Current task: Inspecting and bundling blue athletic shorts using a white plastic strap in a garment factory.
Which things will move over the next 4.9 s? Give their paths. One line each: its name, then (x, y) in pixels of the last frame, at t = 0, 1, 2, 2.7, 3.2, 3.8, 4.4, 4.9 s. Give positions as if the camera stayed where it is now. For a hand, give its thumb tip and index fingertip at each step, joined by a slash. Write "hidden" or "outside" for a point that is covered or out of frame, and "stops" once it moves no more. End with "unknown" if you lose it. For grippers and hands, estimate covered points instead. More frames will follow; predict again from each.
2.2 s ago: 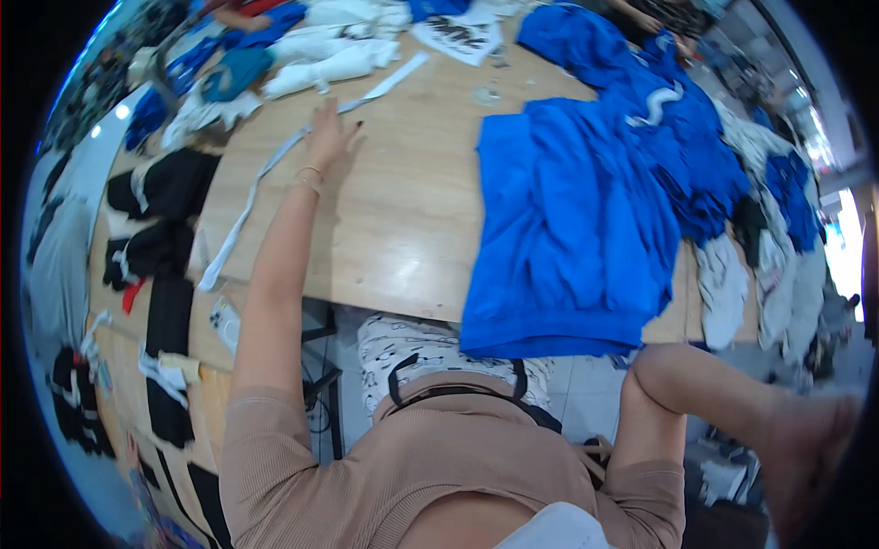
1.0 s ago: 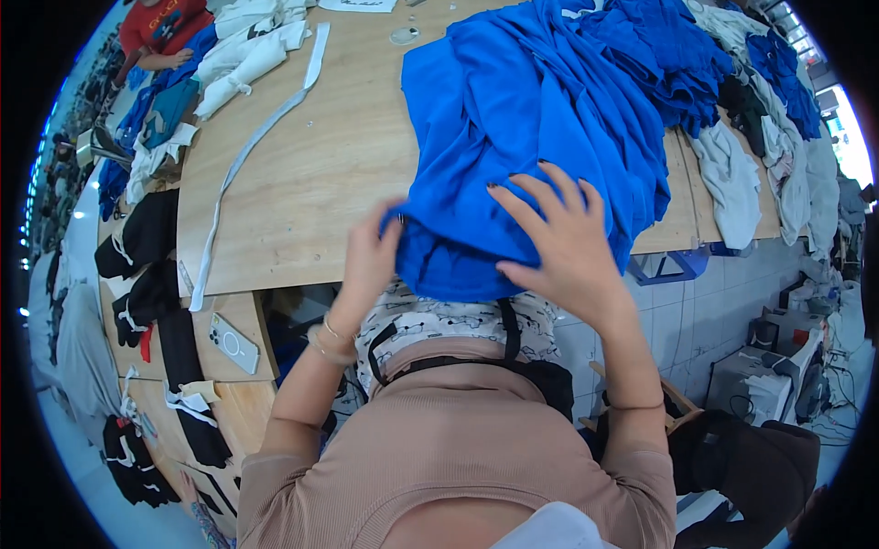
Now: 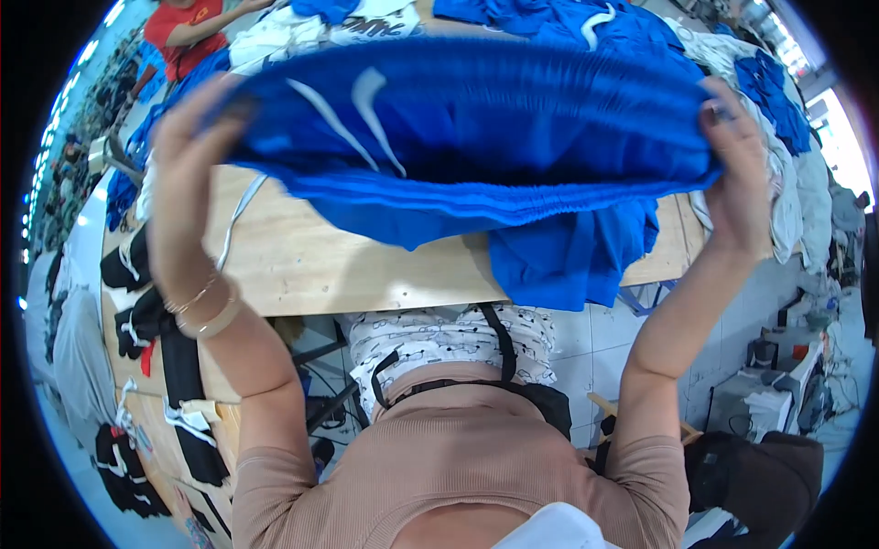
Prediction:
blue athletic pants with white drawstring: (467, 144) (498, 261) (520, 252) (515, 252) (540, 259) (470, 225) (482, 245) (466, 239)
left hand: (226, 121)/(237, 87) (503, 191)/(497, 159) (518, 180)/(509, 173) (517, 170)/(526, 176) (474, 213)/(481, 195) (443, 101)/(456, 109) (429, 188)/(428, 182) (385, 140)/(407, 136)
right hand: (706, 122)/(690, 85) (533, 221)/(547, 220) (565, 171)/(562, 171) (601, 146)/(573, 159) (651, 149)/(632, 151) (482, 190)/(468, 133) (501, 160)/(506, 161) (485, 187)/(491, 191)

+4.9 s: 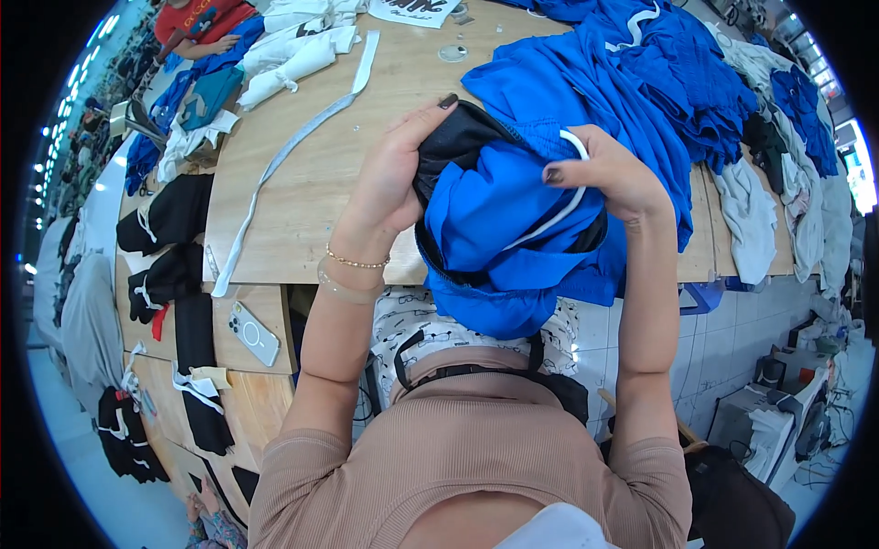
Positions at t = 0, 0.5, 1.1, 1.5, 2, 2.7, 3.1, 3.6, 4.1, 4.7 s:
blue athletic pants with white drawstring: (505, 220) (499, 212) (549, 203) (447, 126) (323, 192) (215, 194) (216, 251) (233, 252) (259, 251) (278, 160)
left hand: (441, 106)/(464, 105) (429, 110)/(454, 111) (473, 159)/(493, 134) (269, 70)/(314, 29) (141, 196)/(143, 153) unknown
right hand: (543, 166)/(546, 172) (533, 133)/(523, 138) (568, 165)/(538, 116) (539, 95)/(543, 66) (599, 81)/(596, 75) (378, 114)/(368, 95) (306, 135)/(311, 87) (435, 338)/(396, 307) (429, 313)/(397, 289) (343, 203)/(330, 168)

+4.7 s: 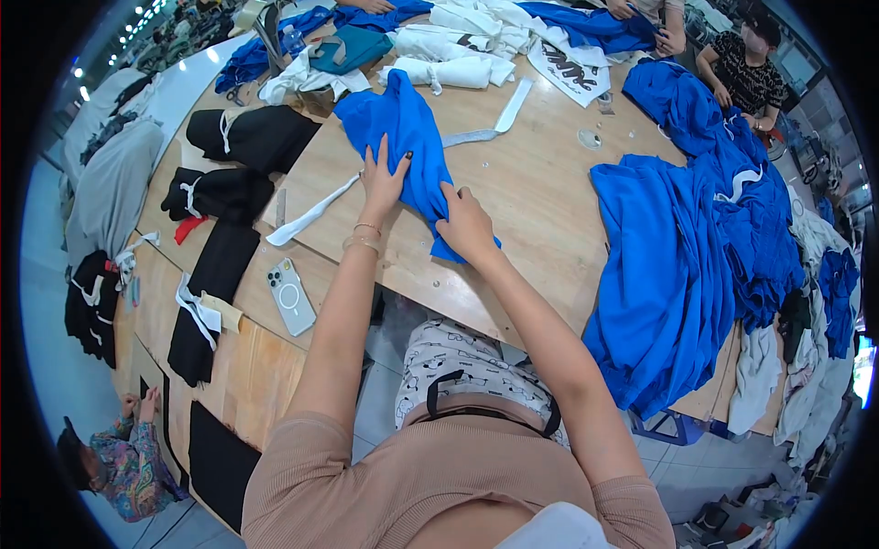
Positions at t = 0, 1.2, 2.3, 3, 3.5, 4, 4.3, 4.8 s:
blue athletic pants with white drawstring: (652, 281) (650, 296) (650, 241) (626, 240) (639, 280) (621, 280) (616, 282) (647, 312)
left hand: (407, 155)/(383, 132) (609, 395)/(622, 366) (661, 220)/(688, 163) (677, 160)/(647, 157) (592, 170)/(599, 183) (584, 185)/(596, 196) (587, 189)/(598, 181) (610, 222)/(609, 210)
right hand: (443, 224)/(445, 185) (672, 327)/(672, 321) (653, 281)/(677, 251) (653, 245)/(664, 224) (718, 277)/(710, 273) (702, 268)/(691, 276) (654, 298)/(661, 256) (655, 287)/(654, 279)

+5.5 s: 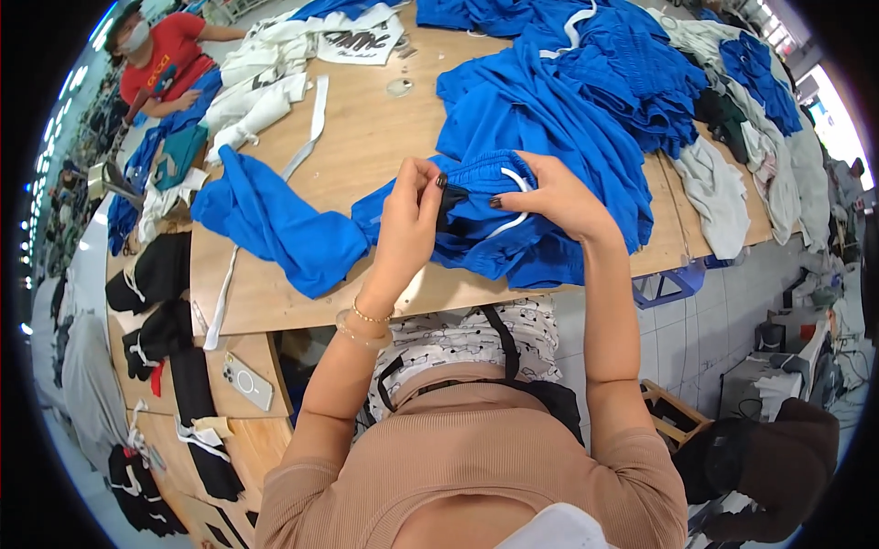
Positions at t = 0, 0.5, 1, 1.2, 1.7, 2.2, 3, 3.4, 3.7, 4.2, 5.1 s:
blue athletic pants with white drawstring: (474, 220) (472, 222) (467, 222) (468, 218) (471, 219) (471, 225) (432, 195) (431, 203) (437, 199) (437, 206) (443, 210)
left hand: (440, 182)/(437, 180) (450, 179)/(455, 187) (436, 168)/(451, 182) (443, 185)/(452, 194) (435, 178)/(442, 185) (452, 182)/(457, 181) (380, 147)/(381, 146) (376, 151)/(386, 151) (394, 158)/(398, 153) (403, 185)/(412, 162) (381, 136)/(390, 163)
right hand: (502, 201)/(493, 186) (502, 178)/(488, 167) (495, 175)/(482, 167) (504, 171)/(491, 163) (499, 166)/(492, 162) (513, 188)/(500, 176) (508, 137)/(494, 133) (506, 142)/(485, 130) (503, 130)/(487, 117) (492, 167)/(486, 159) (502, 141)/(490, 154)

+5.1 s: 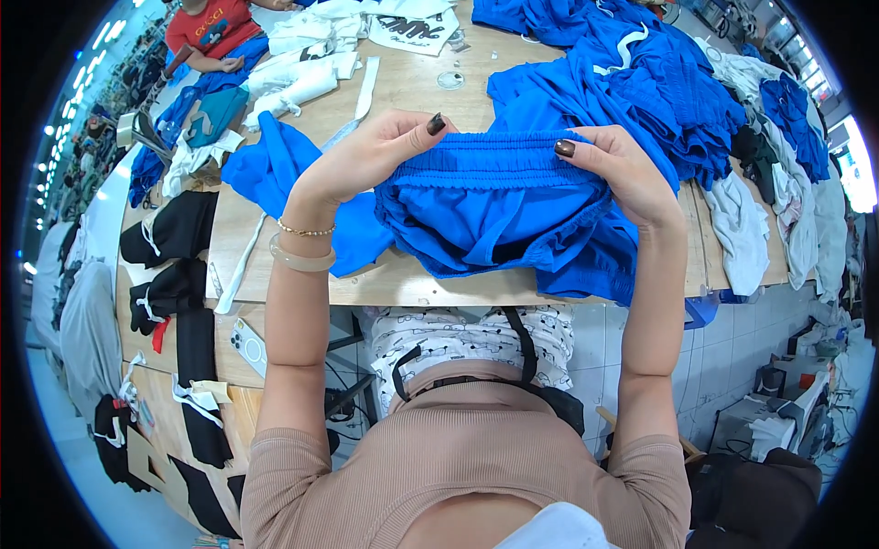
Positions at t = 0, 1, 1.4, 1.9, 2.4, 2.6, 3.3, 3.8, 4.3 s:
left hand: (442, 125)/(442, 153) (446, 130)/(427, 164) (443, 177)/(461, 169) (458, 190)/(459, 186) (453, 187)/(458, 181) (455, 189)/(463, 182) (453, 188)/(463, 183) (447, 188)/(457, 180) (446, 191)/(460, 183)
right hand: (558, 148)/(543, 159) (558, 164)/(546, 161) (569, 142)/(560, 143) (557, 152)/(545, 152) (557, 175)/(548, 169) (557, 181)/(553, 178) (558, 180)/(551, 179) (554, 179)/(549, 178) (550, 178)/(542, 179)

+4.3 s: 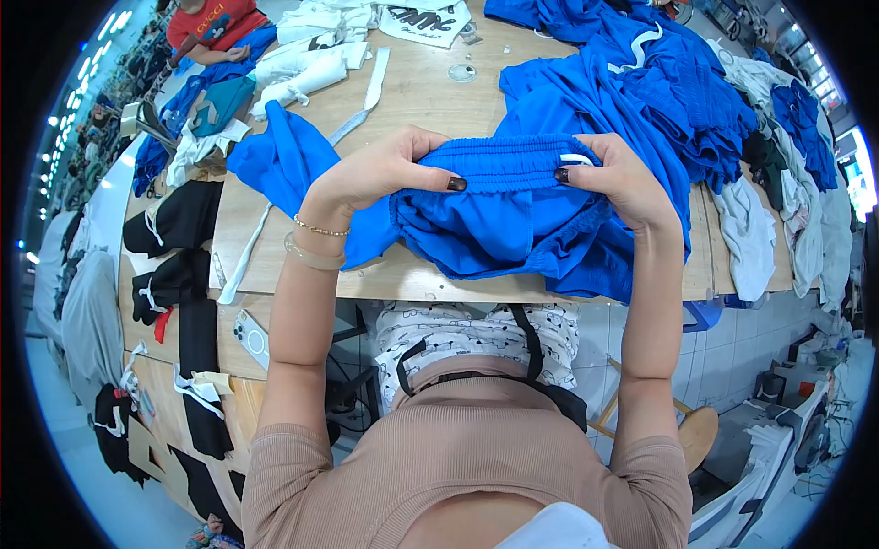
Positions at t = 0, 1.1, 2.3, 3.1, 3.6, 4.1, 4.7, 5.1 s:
blue athletic pants with white drawstring: (497, 206) (499, 209) (515, 215) (522, 221) (512, 224) (479, 227) (464, 260) (462, 259)
left hand: (458, 186)/(472, 178) (464, 175)/(477, 171) (464, 160)/(481, 166) (479, 205)/(495, 203) (486, 210)/(505, 169) (455, 200)/(460, 197) (449, 270)/(447, 271) (449, 266)/(451, 264)
right hand: (564, 177)/(556, 177) (566, 168)/(554, 165) (549, 159)/(544, 163) (551, 173)/(540, 176) (566, 194)/(549, 188) (530, 200)/(521, 196) (511, 253)/(494, 242) (510, 255)/(492, 240)

